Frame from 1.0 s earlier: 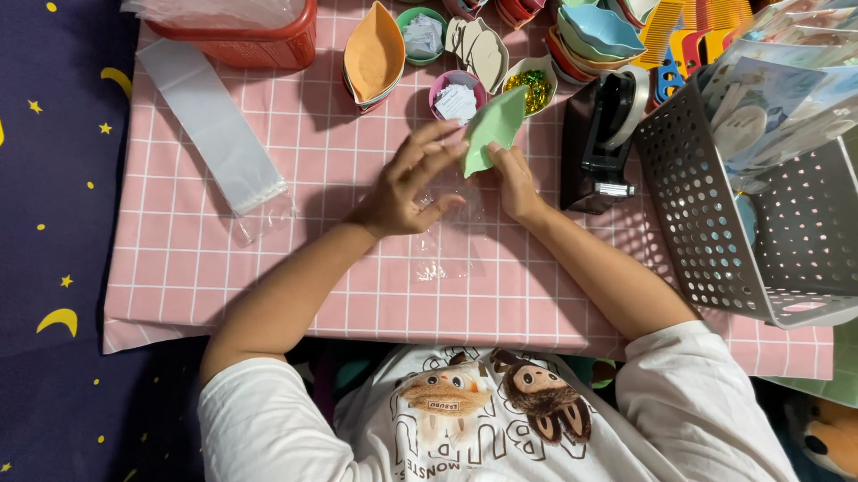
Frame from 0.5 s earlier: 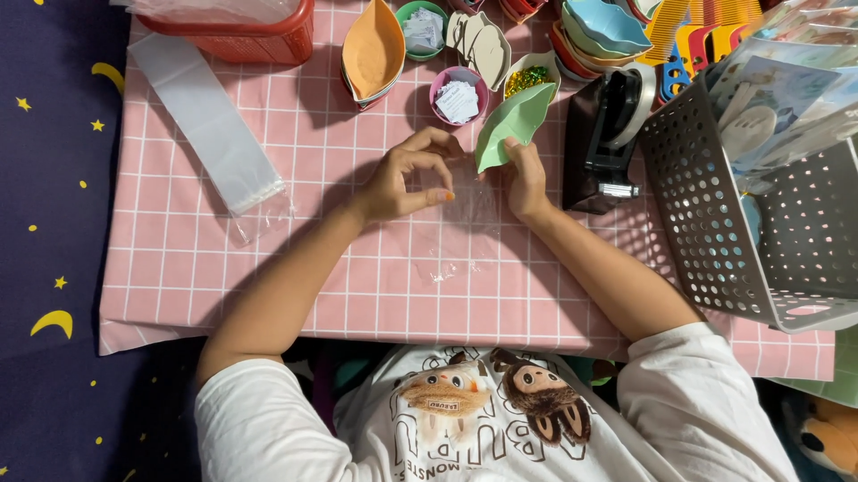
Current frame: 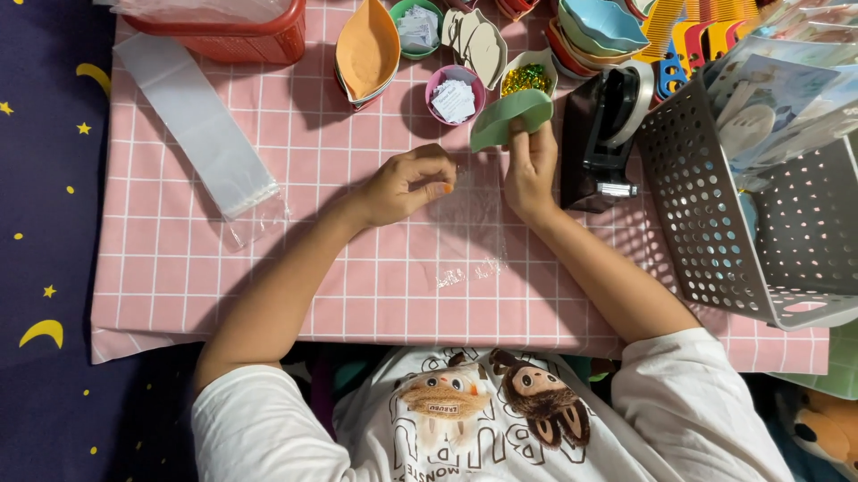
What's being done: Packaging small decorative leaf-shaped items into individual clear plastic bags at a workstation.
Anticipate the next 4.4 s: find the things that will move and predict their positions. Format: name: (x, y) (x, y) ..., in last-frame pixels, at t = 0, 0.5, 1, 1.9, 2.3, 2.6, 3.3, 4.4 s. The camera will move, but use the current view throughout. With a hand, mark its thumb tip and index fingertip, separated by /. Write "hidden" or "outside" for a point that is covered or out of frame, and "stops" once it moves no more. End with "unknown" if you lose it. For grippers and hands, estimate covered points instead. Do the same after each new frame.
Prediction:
green leaf-shaped dish: (511, 118) (464, 133) (439, 142) (423, 124) (423, 126) (421, 127) (423, 127) (426, 157)
clear plastic bag: (469, 233) (441, 219) (418, 216) (411, 202) (413, 206) (414, 207) (393, 196) (413, 184)
small white paper label: hidden hidden hidden hidden (463, 79) (416, 119) (420, 127) (426, 156)
left hand: (449, 188)/(448, 191) (450, 173)/(434, 158) (426, 175)/(424, 123) (413, 160)/(412, 117) (415, 162)/(412, 111) (417, 162)/(414, 109) (410, 141)/(402, 88) (419, 139)/(430, 128)
right hand: (518, 127)/(510, 127) (480, 142)/(480, 112) (474, 135)/(462, 135) (469, 84)/(454, 81) (463, 81)/(461, 79) (427, 108)/(417, 106) (419, 124)/(420, 68) (418, 103)/(425, 106)

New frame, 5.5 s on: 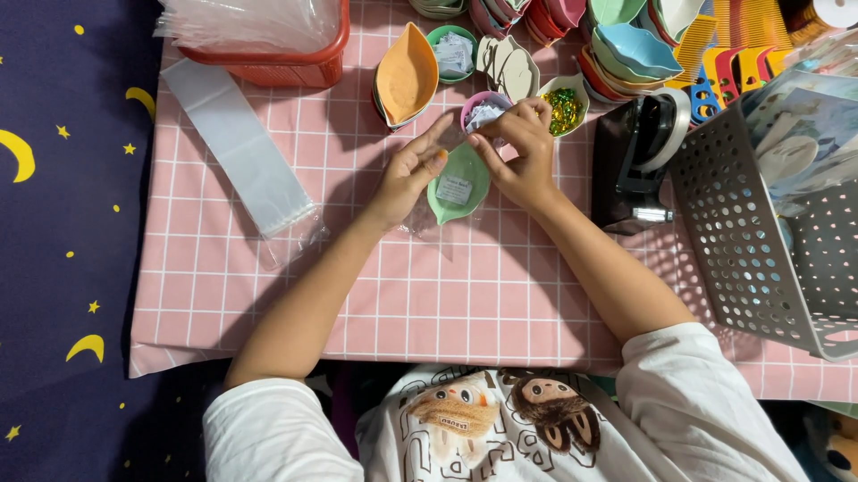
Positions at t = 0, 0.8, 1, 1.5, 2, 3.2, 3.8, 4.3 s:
green leaf-shaped dish: (457, 183) (446, 195) (444, 195) (442, 197) (439, 184) (450, 195) (453, 193) (442, 195)
clear plastic bag: (445, 201) (442, 201) (442, 199) (442, 197) (440, 184) (449, 195) (452, 190) (443, 190)
small white paper label: (454, 190) (446, 203) (444, 203) (441, 203) (439, 190) (449, 196) (454, 198) (443, 207)
left hand: (447, 155)/(448, 115) (438, 147)/(431, 99) (436, 146)/(421, 93) (442, 143)/(421, 88) (425, 138)/(413, 104) (448, 157)/(455, 133) (442, 153)/(450, 149) (432, 146)/(435, 140)
right hand: (469, 136)/(476, 138) (469, 144)/(471, 113) (460, 152)/(469, 111) (459, 153)/(470, 109) (473, 133)/(494, 96) (448, 153)/(445, 151) (475, 132)/(461, 131) (476, 140)/(480, 126)

